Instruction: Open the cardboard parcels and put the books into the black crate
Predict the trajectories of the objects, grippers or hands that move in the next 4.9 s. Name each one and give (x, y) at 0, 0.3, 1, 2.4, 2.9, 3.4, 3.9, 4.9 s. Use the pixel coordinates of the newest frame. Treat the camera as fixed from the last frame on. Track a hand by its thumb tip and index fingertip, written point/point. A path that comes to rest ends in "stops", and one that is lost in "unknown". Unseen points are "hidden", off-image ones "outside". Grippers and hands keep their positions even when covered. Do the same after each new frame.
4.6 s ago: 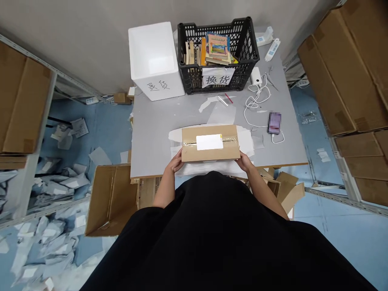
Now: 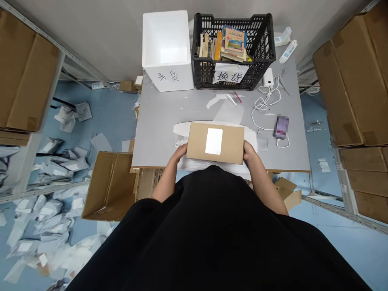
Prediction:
red and black utility knife: hidden hidden hidden hidden (246, 158) (262, 148) (204, 138) (198, 138)
left hand: (191, 144)/(193, 148) (191, 147)/(192, 147) (191, 146)/(194, 142) (190, 139)/(192, 145) (187, 135)/(190, 138) (192, 145)/(191, 136) stops
right hand: (237, 140)/(236, 142) (238, 148)/(236, 148) (239, 150)/(236, 149) (245, 153)/(244, 154) (244, 161)/(247, 158) (260, 153)/(264, 150) (213, 142)/(208, 140) (205, 140)/(201, 137)

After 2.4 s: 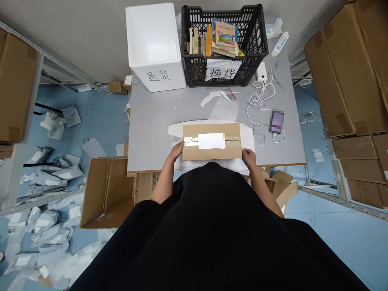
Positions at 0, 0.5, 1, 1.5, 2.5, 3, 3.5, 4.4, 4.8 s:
red and black utility knife: hidden (243, 155) (259, 145) (203, 140) (197, 140) (200, 141) (242, 141) (258, 148) (255, 147)
left hand: (186, 140)/(188, 146) (183, 137)/(186, 139) (189, 146)/(187, 137) (189, 148)/(186, 137) (188, 148)/(187, 136) (189, 147)/(186, 137) (190, 147)/(188, 137) (190, 145)/(184, 133) (228, 157)/(224, 139)
right hand: (242, 151)/(241, 151) (242, 158)/(244, 155) (258, 150)/(261, 147) (210, 143)/(204, 140) (202, 142)/(197, 138) (204, 142)/(201, 140) (251, 144)/(241, 141) (259, 152)/(258, 144) (253, 146)/(252, 137)

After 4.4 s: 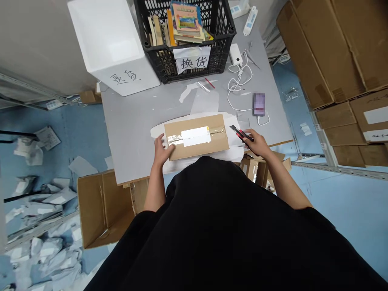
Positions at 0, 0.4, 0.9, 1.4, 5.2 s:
red and black utility knife: (242, 134) (245, 134) (246, 133) (243, 135) (229, 147)
left hand: (174, 145)/(165, 134) (213, 150)/(206, 132) (215, 152)/(208, 132) (215, 151)/(207, 132) (179, 147)/(178, 149)
right hand: (243, 139)/(241, 131) (236, 134)/(234, 125) (237, 134)/(234, 125) (236, 136)/(234, 127) (215, 155)/(209, 144)

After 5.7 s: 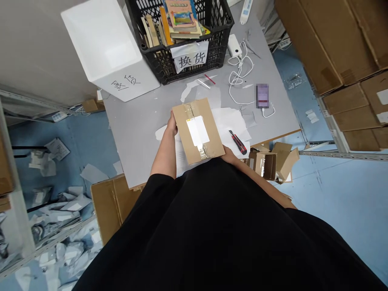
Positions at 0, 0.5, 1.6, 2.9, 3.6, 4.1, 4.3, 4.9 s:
red and black utility knife: (238, 142) (238, 142) hidden (247, 136) (245, 138) (248, 150) (249, 151) (238, 138)
left hand: (172, 107)/(181, 112) (160, 125)/(166, 130) (173, 155)/(174, 154) (223, 153)/(214, 132) (225, 153)/(214, 131) unknown
right hand: (216, 155)/(214, 147) (226, 132)/(223, 131) unknown

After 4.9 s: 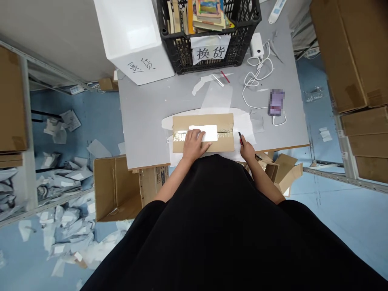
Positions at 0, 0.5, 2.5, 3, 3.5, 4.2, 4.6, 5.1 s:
small taped cardboard parcel: (203, 133) (203, 134) (203, 137) (204, 135) (204, 132) (207, 128) stops
red and black utility knife: (242, 141) (235, 156) (231, 156) (231, 156) (231, 156) (231, 156) (231, 156) (230, 145)
left hand: (211, 144)/(206, 134) (201, 142)/(196, 134) (176, 139)/(180, 143) (181, 148)/(180, 138) (177, 137)/(181, 134) (183, 129)/(183, 134) (175, 128)/(183, 133) (180, 134)/(182, 131)
right hand: (242, 146)/(242, 136) (234, 144)/(232, 139) (224, 132)/(224, 137) (225, 137)/(224, 141) (227, 132)/(228, 132) unknown

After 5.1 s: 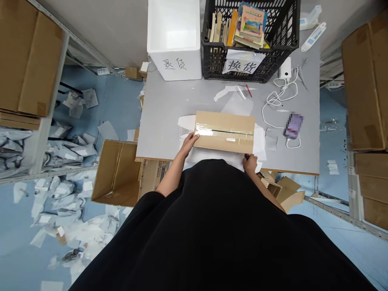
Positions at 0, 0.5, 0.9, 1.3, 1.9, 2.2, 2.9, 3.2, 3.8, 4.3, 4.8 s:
red and black utility knife: (247, 157) (235, 127) (190, 122) (182, 120) (181, 120) (182, 120) (212, 123) (242, 128) (274, 137) (288, 142) (300, 144)
left hand: (198, 135)/(199, 133) (198, 134)/(197, 127) (198, 135)/(197, 127) (198, 135)/(196, 126) (198, 135)/(198, 119) (198, 135)/(198, 119) (198, 135)/(198, 120) (199, 135)/(198, 119) (199, 134)/(196, 120) (198, 135)/(197, 120) (235, 150)/(231, 131)
right hand: (245, 159)/(248, 157) (251, 135)/(252, 127) (218, 130)/(215, 120) (211, 130)/(208, 120) (211, 128)/(208, 126) (210, 129)/(207, 128) (232, 131)/(228, 130) (257, 134)/(250, 132) (268, 139)/(261, 135) (270, 144)/(266, 140) (262, 140)/(261, 132)

